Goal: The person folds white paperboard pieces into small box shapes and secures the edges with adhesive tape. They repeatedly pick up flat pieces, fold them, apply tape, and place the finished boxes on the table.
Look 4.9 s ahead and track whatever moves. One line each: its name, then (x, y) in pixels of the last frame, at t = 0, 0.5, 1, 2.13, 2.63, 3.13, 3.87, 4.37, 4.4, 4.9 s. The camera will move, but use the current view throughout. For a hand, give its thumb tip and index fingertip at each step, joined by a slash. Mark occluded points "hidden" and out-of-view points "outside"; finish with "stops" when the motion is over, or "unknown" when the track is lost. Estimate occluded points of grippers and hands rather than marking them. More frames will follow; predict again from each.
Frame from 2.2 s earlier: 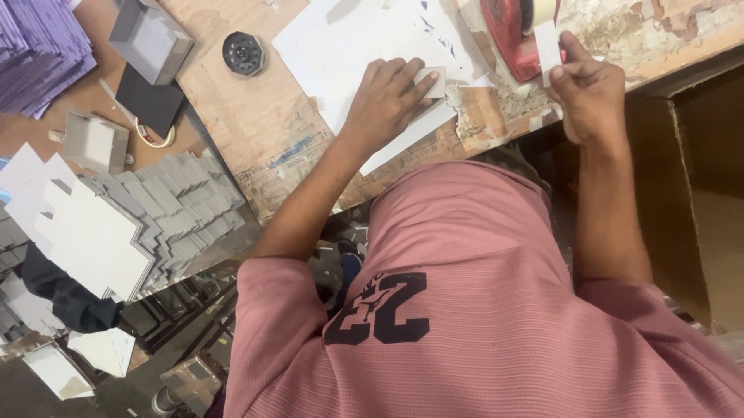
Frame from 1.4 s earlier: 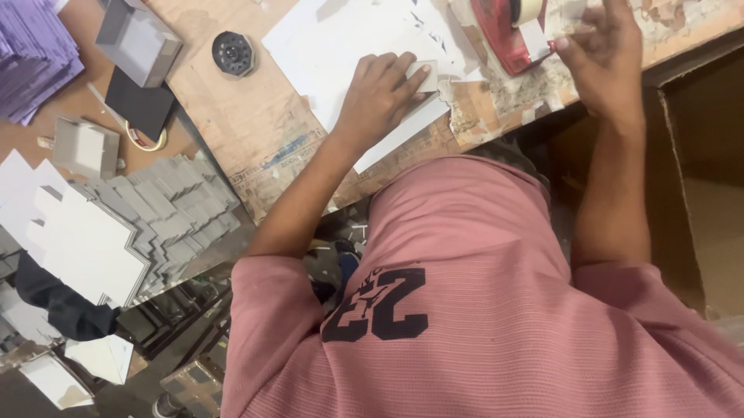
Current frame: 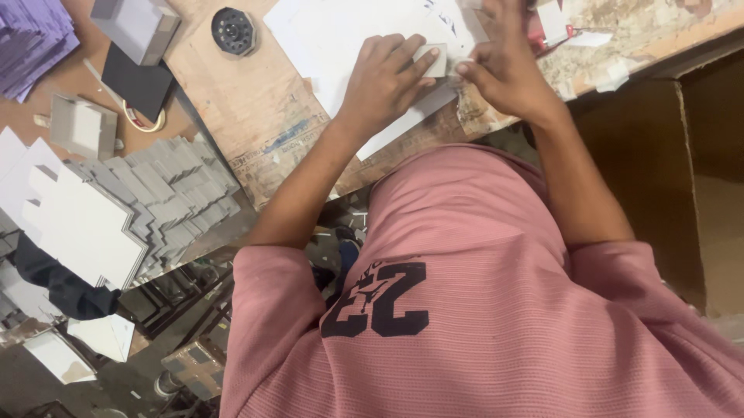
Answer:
folded white paperboard box: (418, 63) (409, 62) (419, 59) (426, 81) (430, 80) (428, 80) (429, 79) (547, 97) (582, 99) hidden
strip of adhesive tape: (468, 46) (452, 37) (445, 37) (460, 63) (478, 65) (465, 71) (454, 79) hidden hidden hidden
left hand: (433, 87)/(435, 51) (429, 84)/(429, 49) (433, 81)/(432, 35) (437, 114)/(455, 69) (439, 114)/(453, 69) (436, 115)/(455, 72) (438, 115)/(450, 63) (405, 83)/(391, 36) (398, 78)/(385, 37) (365, 83)/(357, 90)
right hand: (465, 65)/outside (440, 52)/outside (438, 55)/(446, 4) (452, 94)/(453, 86) (471, 96)/(496, 60) (448, 93)/(475, 60) (447, 106)/(454, 92) (596, 146)/(598, 151) (629, 154)/(631, 158) (651, 63)/(660, 47)

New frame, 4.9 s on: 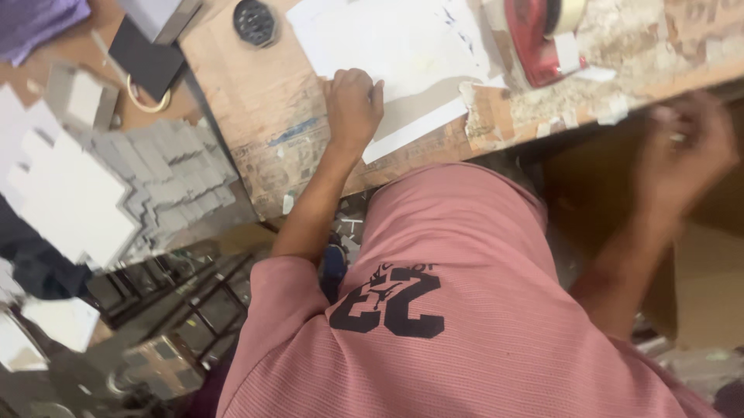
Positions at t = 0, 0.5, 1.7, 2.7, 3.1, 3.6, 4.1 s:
foldable white-grey paperboard box blank: hidden (75, 187) (97, 179) (6, 211) (186, 131) (366, 56) (377, 55)
strip of adhesive tape: hidden hidden (336, 132) (334, 102) outside outside (430, 0)
left hand: (380, 85)/(371, 91) (350, 106)/(345, 106) (138, 160)/(90, 138) (34, 153)/outside (189, 134)/(171, 112) (356, 60)/(348, 32) (373, 63)/(371, 34)
right hand: (650, 96)/(658, 84) (618, 40)/(611, 47) (354, 168)/(332, 112) (343, 156)/(335, 86) (346, 115)/outside (425, 47)/outside (426, 43)/outside

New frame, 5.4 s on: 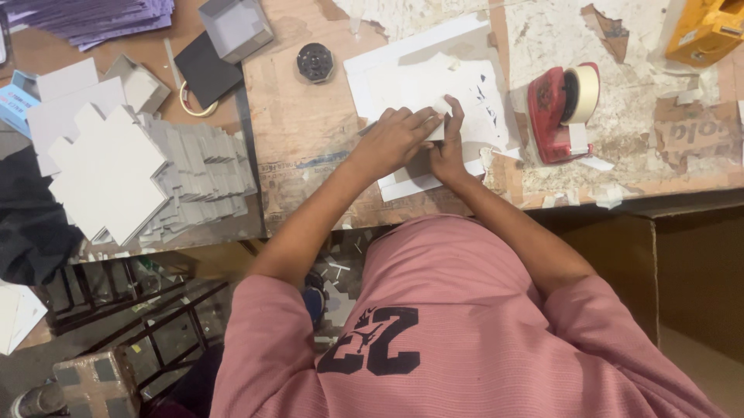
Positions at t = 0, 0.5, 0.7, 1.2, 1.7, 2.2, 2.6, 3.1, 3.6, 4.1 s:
foldable white-grey paperboard box blank: (423, 130) (414, 135) (413, 137) (407, 139) (402, 133) (415, 136) (421, 111) (446, 125) (448, 130) (454, 131)
strip of adhesive tape: (443, 106) (469, 109) (470, 126) (450, 111) (436, 117) (443, 135) hidden hidden hidden hidden
left hand: (429, 147)/(440, 116) (431, 145)/(437, 113) (429, 147)/(432, 119) (428, 153)/(430, 107) (426, 150)/(428, 101) (424, 154)/(427, 105) (381, 108)/(361, 85) (437, 141)/(425, 95) (434, 133)/(454, 100) (467, 147)/(464, 100)
right hand: (433, 138)/(448, 95) (447, 142)/(472, 92) (468, 130)/(463, 123) (443, 122)/(451, 85) (425, 132)/(438, 104) (440, 142)/(445, 128) (454, 130)/(463, 100) (489, 122)/(467, 103) (477, 127)/(496, 95) (470, 142)/(479, 105)

